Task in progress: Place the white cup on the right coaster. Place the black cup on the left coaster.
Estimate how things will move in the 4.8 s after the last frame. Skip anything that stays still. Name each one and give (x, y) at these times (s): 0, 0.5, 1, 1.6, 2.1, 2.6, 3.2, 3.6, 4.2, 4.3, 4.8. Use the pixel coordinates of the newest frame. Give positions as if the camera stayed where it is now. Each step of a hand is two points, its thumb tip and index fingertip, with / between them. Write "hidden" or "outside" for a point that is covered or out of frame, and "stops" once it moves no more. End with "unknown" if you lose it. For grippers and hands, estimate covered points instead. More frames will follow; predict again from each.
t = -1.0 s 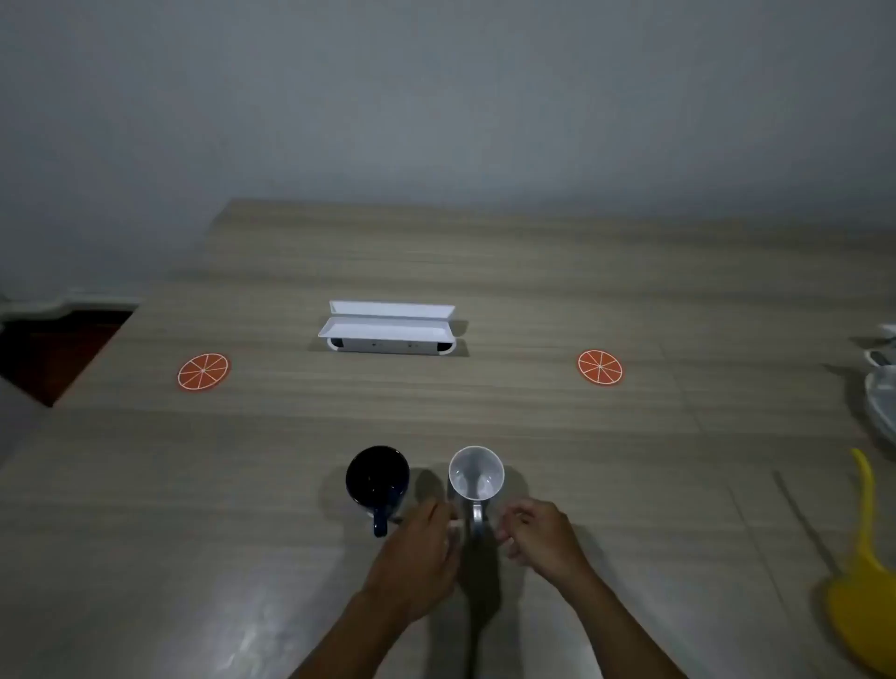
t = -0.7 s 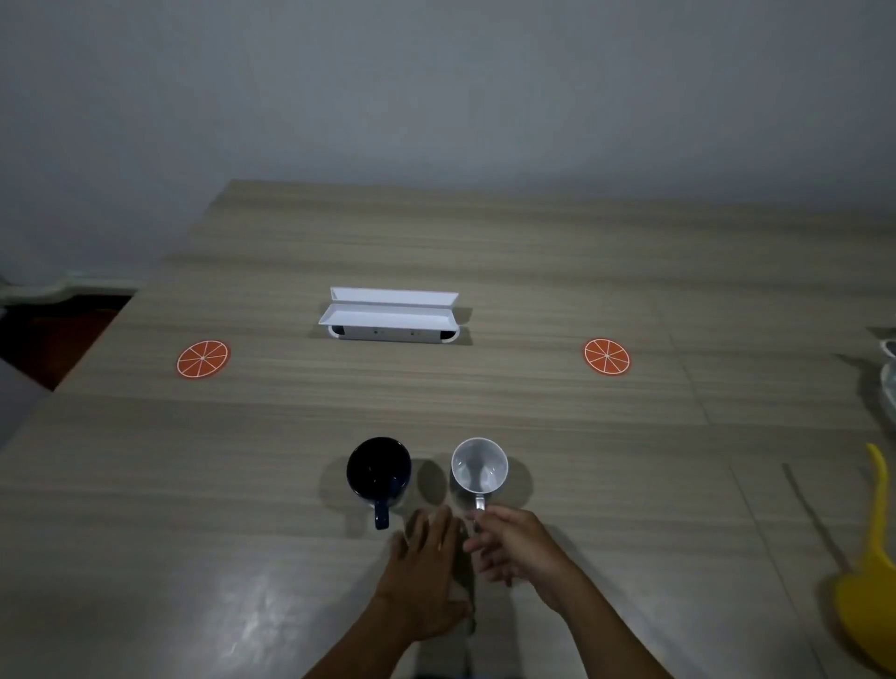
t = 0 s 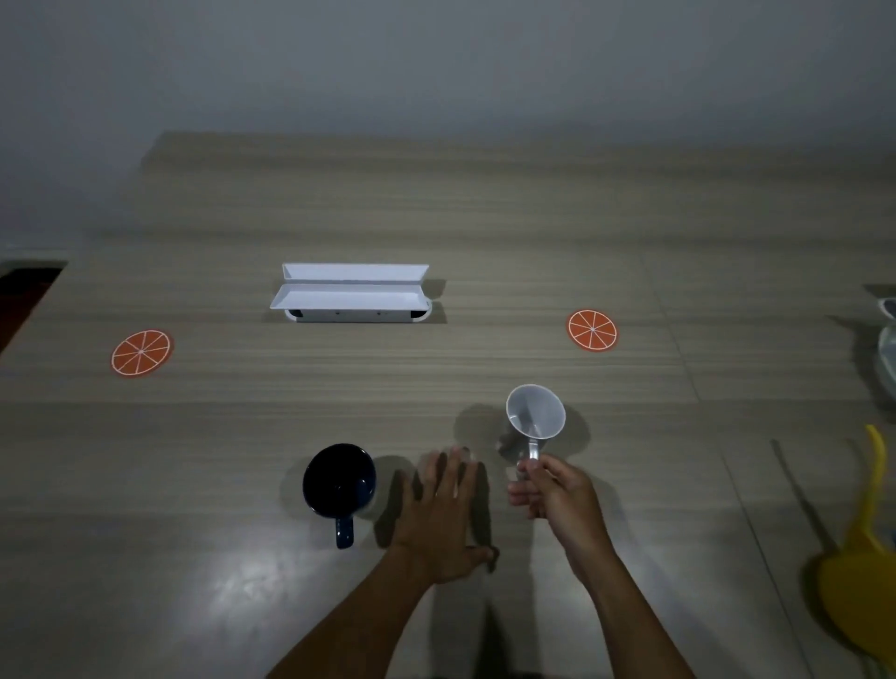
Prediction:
white cup: (532, 419) (584, 352) (597, 315) (598, 309) (604, 306) stops
left hand: (500, 548)/(472, 453) (523, 502)/(494, 397) (525, 501)/(496, 395) (534, 451)/(497, 395) (530, 450)/(497, 399) (530, 449)/(496, 400) (528, 450)/(496, 400) (511, 475)/(487, 426) (373, 593)/(383, 558) (348, 578)/(349, 553) (328, 532)/(351, 538)
right hand: (530, 466)/(516, 473) (579, 392)/(565, 396) (595, 349)/(582, 351) (599, 335)/(587, 337) (605, 332)/(593, 334) (609, 333)/(597, 334) (603, 378)/(610, 361) (560, 493)/(555, 480) (428, 541)/(442, 500) (406, 553)/(433, 499) (401, 564)/(433, 501)

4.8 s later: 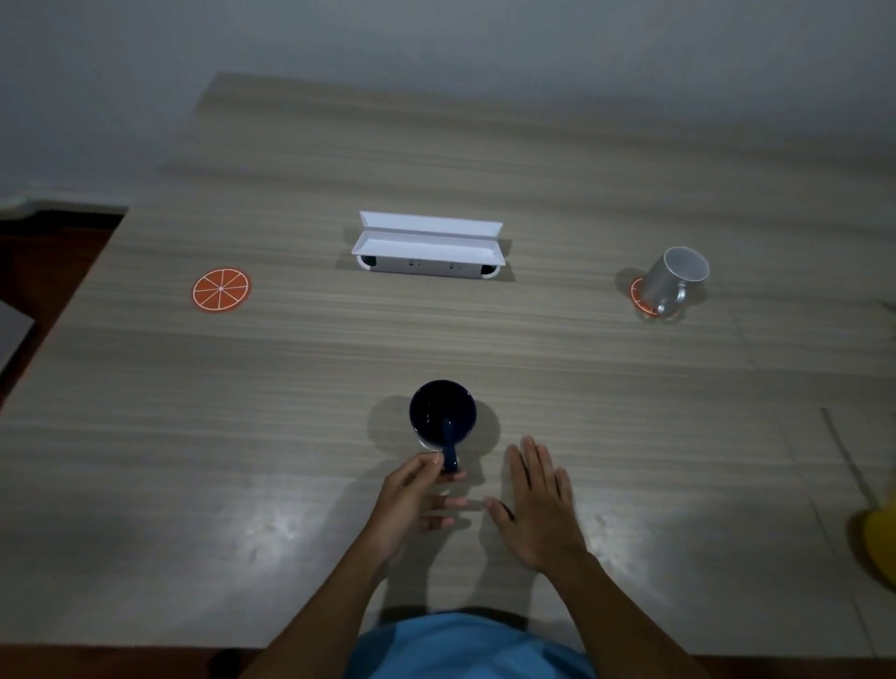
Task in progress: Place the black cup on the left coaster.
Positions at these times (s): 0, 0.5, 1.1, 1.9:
black cup: (442, 416) (423, 417) (202, 323) (184, 257)
left hand: (439, 456)/(455, 464) (398, 442)/(425, 446) (183, 354)/(217, 350) (168, 277)/(196, 280)
right hand: (490, 494)/(516, 441) (475, 499)/(501, 451) (275, 411)/(302, 357) (275, 406)/(301, 358)

